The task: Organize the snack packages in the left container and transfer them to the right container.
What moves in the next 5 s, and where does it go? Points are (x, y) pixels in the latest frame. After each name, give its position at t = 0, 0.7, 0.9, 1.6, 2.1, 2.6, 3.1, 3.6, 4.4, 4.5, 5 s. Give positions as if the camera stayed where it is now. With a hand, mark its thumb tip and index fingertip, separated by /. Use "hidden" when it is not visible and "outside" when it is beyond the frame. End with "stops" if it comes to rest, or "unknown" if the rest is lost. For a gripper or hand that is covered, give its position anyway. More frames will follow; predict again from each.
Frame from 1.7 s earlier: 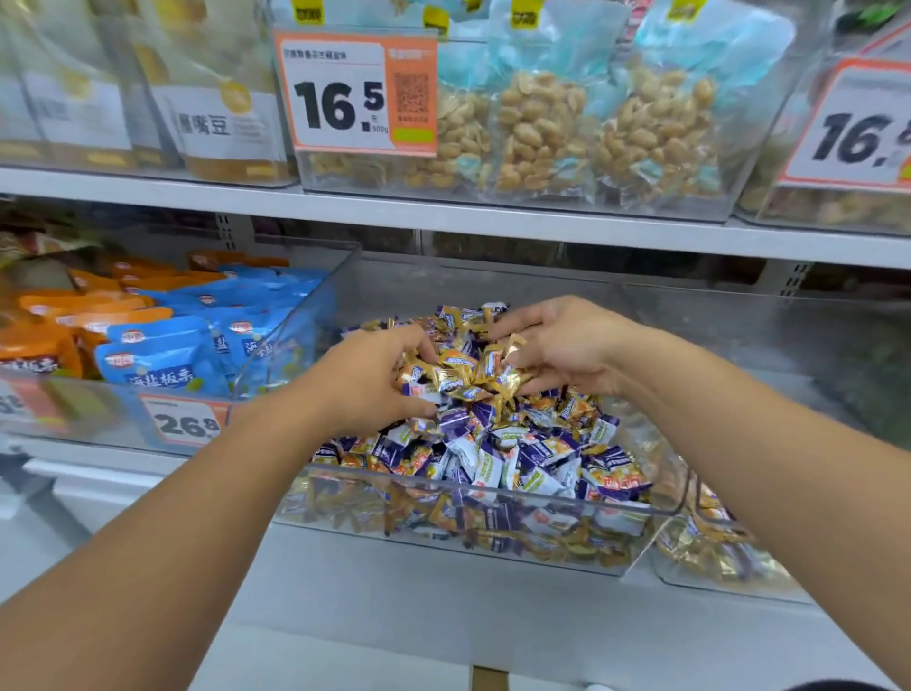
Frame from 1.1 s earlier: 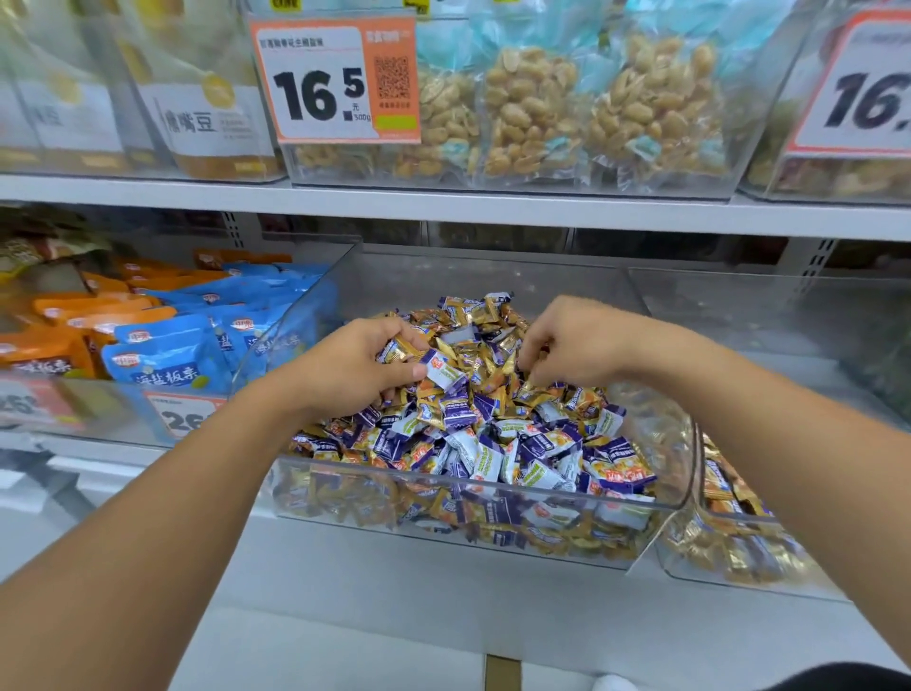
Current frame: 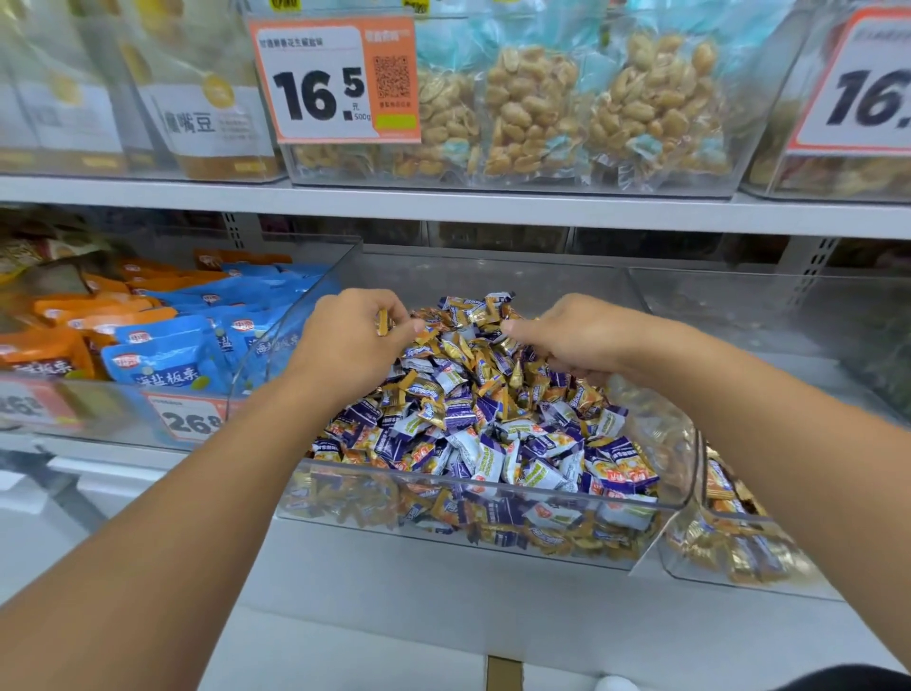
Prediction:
bunch of gold snack packets: (384, 322) (383, 313) (397, 329) (394, 318) (392, 311) (393, 334) (480, 305) (747, 369) hidden hidden hidden
bunch of gold snack packets: (510, 343) (519, 329) (507, 334) (467, 361) (498, 346) (540, 327) (596, 300) (888, 384) hidden hidden hidden
left hand: (426, 315)/(409, 334) (398, 310)/(394, 339) (383, 313)/(371, 325) (409, 335)/(395, 311) (412, 310)/(397, 337) (387, 307)/(375, 343) (494, 294)/(478, 314) (764, 316)/(769, 340) (408, 373)/(409, 364) (395, 377)/(400, 363) (415, 314)/(411, 333)
right hand: (503, 325)/(546, 352) (482, 309)/(491, 323) (477, 327)/(472, 338) (476, 361)/(488, 363) (496, 336)/(507, 346) (430, 357)/(460, 365) (558, 280)/(548, 293) (871, 356)/(830, 368) (517, 366)/(498, 355) (466, 367)/(452, 351) (411, 322)/(414, 335)

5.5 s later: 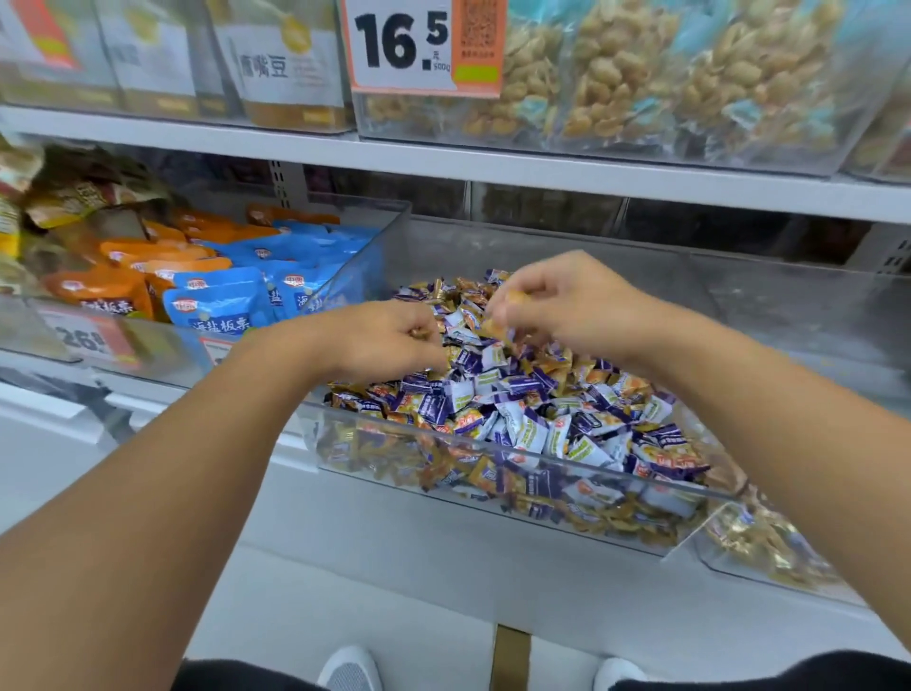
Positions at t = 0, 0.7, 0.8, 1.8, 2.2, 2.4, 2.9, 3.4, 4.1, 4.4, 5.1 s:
bunch of gold snack packets: hidden (476, 324) (480, 326) (521, 342) (511, 320) (506, 309) (513, 343) (497, 338) (498, 341) (500, 335) (505, 320)
bunch of gold snack packets: (505, 313) hidden hidden hidden hidden hidden hidden hidden (587, 358) (584, 355) (578, 349)
left hand: (447, 360)/(437, 356) (474, 306)/(506, 321) (481, 314)/(515, 331) (561, 369)/(560, 364) (541, 357)/(538, 363) (546, 319)/(529, 335) (525, 312)/(529, 320) (505, 312)/(509, 314) (521, 315)/(519, 325) (544, 317)/(537, 345) (547, 346)/(530, 339)
right hand: (499, 315)/(498, 324) (541, 366)/(564, 373) (555, 358)/(563, 363) (641, 372)/(637, 370) (624, 407)/(640, 388) (639, 348)/(657, 341) (669, 377)/(672, 388) (671, 379)/(672, 380) (580, 366)/(623, 384) (615, 407)/(602, 408) (560, 377)/(559, 344)

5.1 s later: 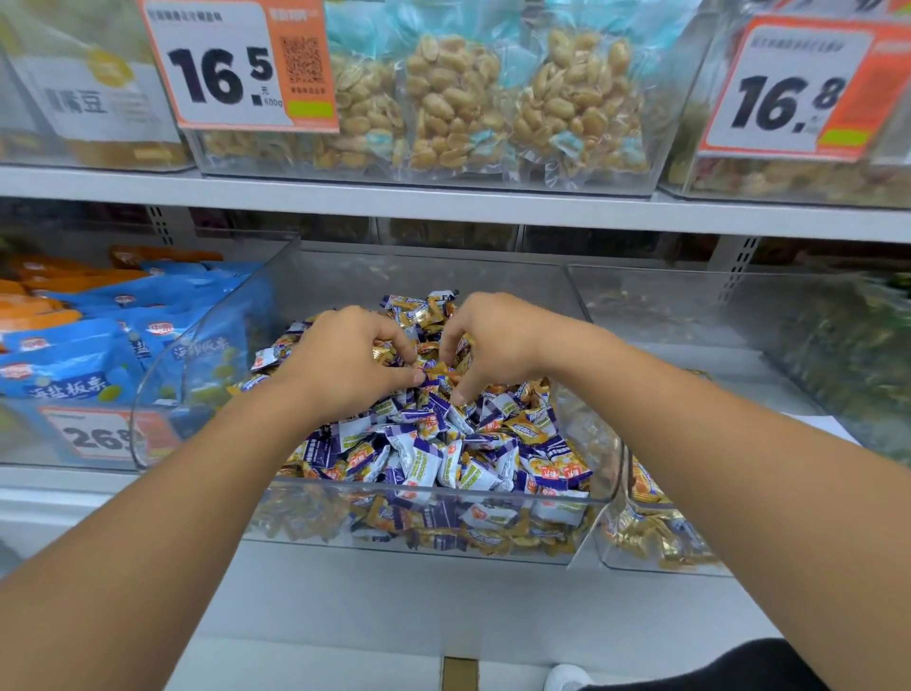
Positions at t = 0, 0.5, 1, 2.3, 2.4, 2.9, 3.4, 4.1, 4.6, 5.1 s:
bunch of gold snack packets: (384, 350) (381, 328) hidden (419, 341) (425, 338) (416, 347) (513, 318) hidden hidden hidden
bunch of gold snack packets: (458, 371) (453, 367) (503, 334) (520, 327) (521, 327) (572, 336) (641, 350) (753, 389) hidden hidden
left hand: (430, 371)/(413, 366) (424, 316)/(426, 335) (427, 359)/(424, 350) (422, 325)/(421, 345) (420, 329)/(423, 341) (411, 338)/(414, 351) (513, 299)/(514, 315) (734, 316)/(746, 329) (507, 427)/(513, 417) (479, 423)/(461, 450)
right hand: (446, 401)/(446, 367) (420, 346)/(441, 357) (446, 313)/(456, 329) (494, 397)/(511, 394) (493, 357)/(516, 362) (507, 421)/(502, 402) (597, 337)/(574, 354) (850, 289)/(732, 338) (568, 392)/(559, 399) (501, 401)/(490, 390)

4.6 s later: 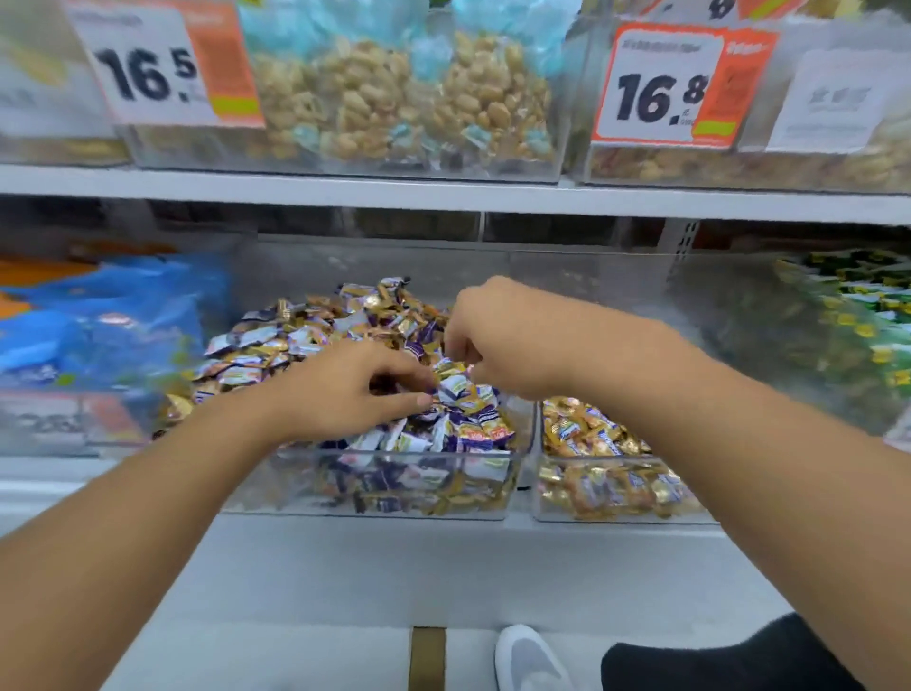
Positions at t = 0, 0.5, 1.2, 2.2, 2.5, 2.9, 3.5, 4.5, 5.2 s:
bunch of gold snack packets: hidden hidden hidden hidden hidden hidden (455, 330) (403, 329) (437, 327)
left hand: (429, 399)/(438, 390) (399, 396)/(388, 422) (365, 324)/(341, 329) (390, 404)/(388, 370) (368, 383)/(368, 353) (423, 440)/(392, 413) (384, 397)/(361, 389) (376, 289)/(389, 336) (382, 305)/(367, 361)
right hand: (479, 363)/(470, 369) (429, 377)/(421, 369) (445, 469)/(407, 410) (451, 367)/(436, 367) (446, 413)/(433, 381) (445, 433)/(447, 390) (455, 336)/(439, 347) (405, 354)/(454, 347) (448, 498)/(469, 446)

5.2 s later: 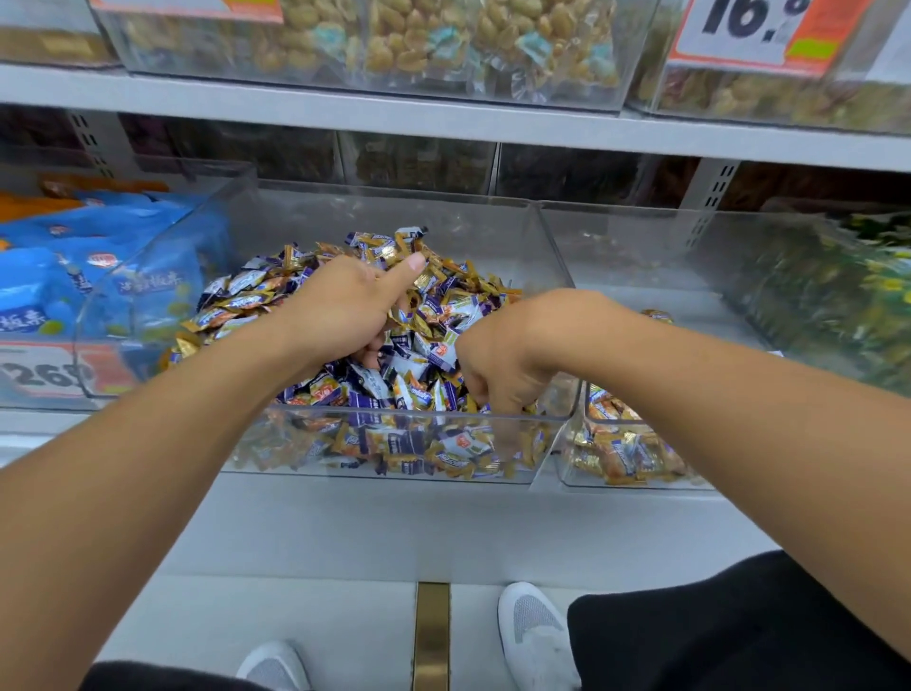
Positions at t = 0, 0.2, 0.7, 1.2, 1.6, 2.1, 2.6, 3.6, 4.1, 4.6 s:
bunch of gold snack packets: (405, 304) (408, 305) (416, 308) (554, 248) hidden hidden hidden hidden hidden hidden
bunch of gold snack packets: (486, 277) (498, 277) (528, 276) (648, 312) hidden hidden hidden hidden hidden hidden
bunch of gold snack packets: hidden hidden hidden hidden hidden hidden hidden hidden (343, 311) (355, 289)
left hand: (424, 251)/(403, 314) (415, 264)/(397, 307) (431, 243)/(455, 293) (551, 185)/(588, 222) (597, 191)/(624, 236) (488, 415)/(498, 398) (435, 401)/(450, 382) (350, 291)/(352, 274) (366, 331)/(361, 298) (371, 295)/(373, 286)
right hand: (489, 460)/(507, 408) (479, 394)/(489, 375) (501, 266)/(513, 282) (702, 226)/(624, 286) (802, 203)/(676, 265) (545, 325)/(536, 356) (477, 438)/(484, 428) (415, 216)/(403, 241) (464, 268)/(399, 237) (438, 385)/(439, 335)

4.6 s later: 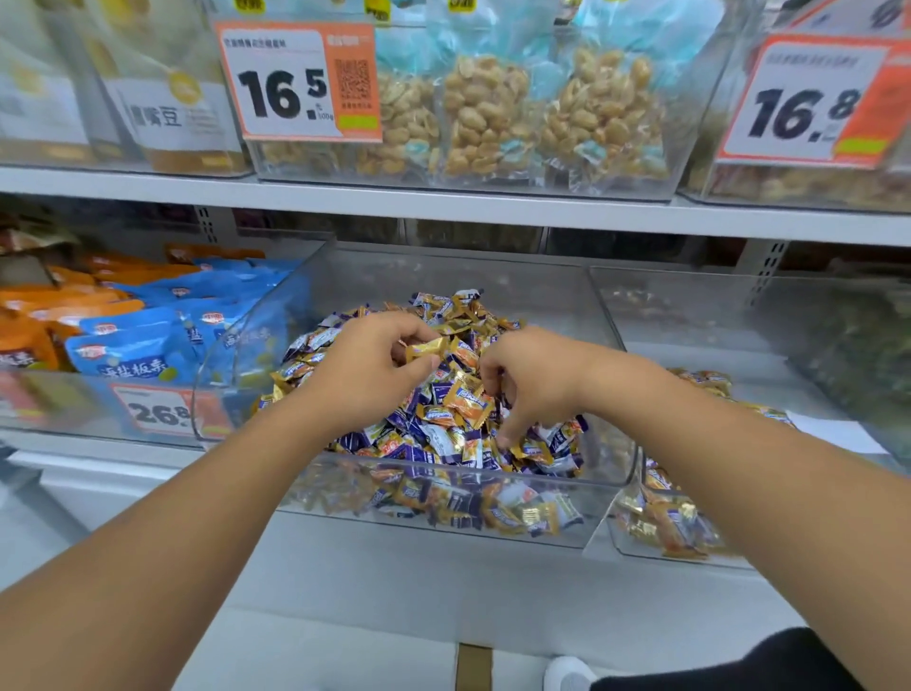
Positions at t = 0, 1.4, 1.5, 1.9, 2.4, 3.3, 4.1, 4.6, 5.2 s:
bunch of gold snack packets: (424, 350) (427, 363) (432, 350) (441, 339) (421, 344) (413, 345) (408, 340) (402, 328) (519, 311)
bunch of gold snack packets: hidden (512, 381) (505, 392) (488, 393) (483, 384) (475, 369) (516, 346) (582, 341) (681, 335)
left hand: (438, 357)/(441, 349) (440, 378)/(422, 370) (440, 363)/(438, 347) (465, 335)/(467, 344) (452, 341)/(431, 353) (443, 356)/(444, 337) (410, 313)/(404, 325) (439, 328)/(423, 327) (569, 328)/(550, 310)
right hand: (495, 444)/(498, 396) (498, 369)/(493, 363) (496, 379)/(489, 374) (467, 383)/(464, 393) (513, 450)/(526, 439) (460, 401)/(490, 390) (496, 335)/(485, 337) (475, 379)/(474, 351) (635, 316)/(643, 359)

